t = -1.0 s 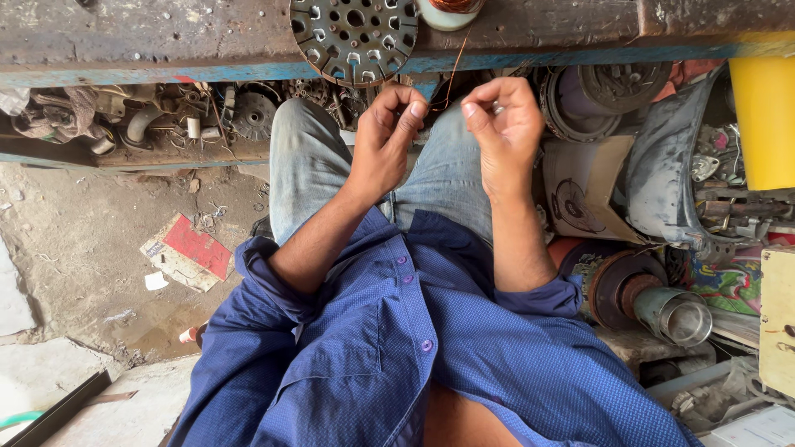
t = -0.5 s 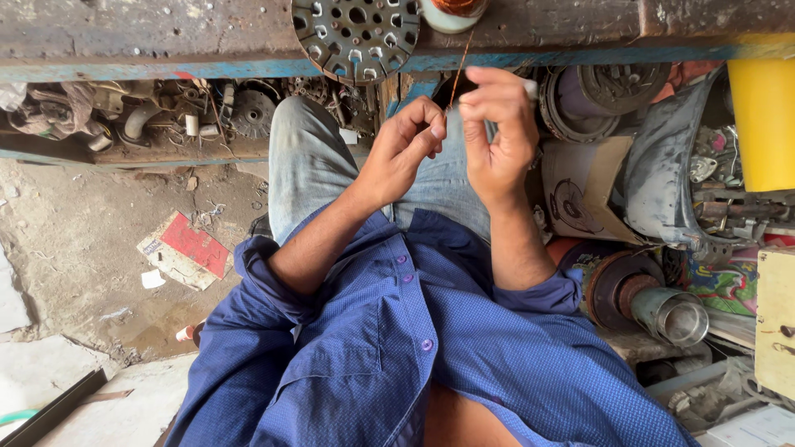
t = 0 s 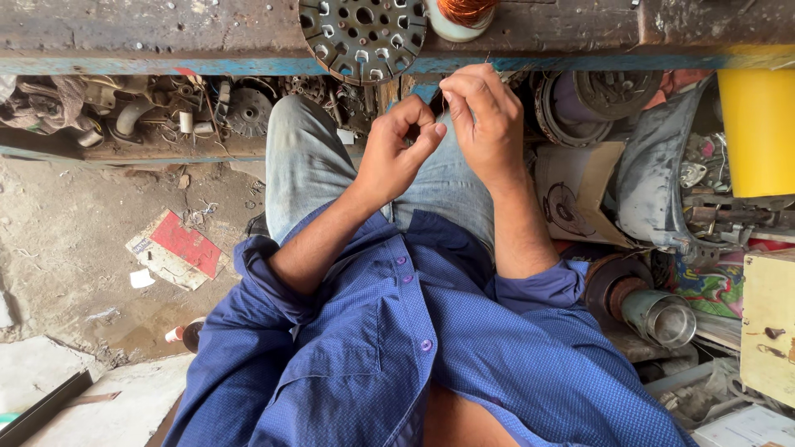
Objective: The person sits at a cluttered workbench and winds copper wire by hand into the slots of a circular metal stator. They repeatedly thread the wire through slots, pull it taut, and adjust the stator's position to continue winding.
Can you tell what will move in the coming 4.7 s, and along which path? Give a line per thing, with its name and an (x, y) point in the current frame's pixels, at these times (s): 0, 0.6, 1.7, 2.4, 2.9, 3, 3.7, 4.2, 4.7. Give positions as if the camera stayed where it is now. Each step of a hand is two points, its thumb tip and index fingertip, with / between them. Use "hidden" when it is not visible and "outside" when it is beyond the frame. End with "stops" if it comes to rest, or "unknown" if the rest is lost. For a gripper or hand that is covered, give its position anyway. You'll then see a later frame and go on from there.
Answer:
short piece of thin copper wire: (445, 109) (440, 103) (433, 102) (440, 106) (451, 100) (449, 99) (462, 95) stops
left hand: (441, 127)/(424, 136) (423, 115)/(420, 125) (415, 110)/(414, 113) (425, 114)/(429, 116) (426, 116)/(429, 115) (424, 115)/(426, 114) (437, 126)/(434, 127) stops
right hand: (447, 89)/(450, 82) (439, 105)/(446, 86) (437, 101)/(444, 94) (438, 116)/(439, 111) (445, 116)/(448, 111) (443, 117)/(446, 112) (455, 114)/(449, 115) (456, 118)/(450, 119) (460, 115)/(456, 112)

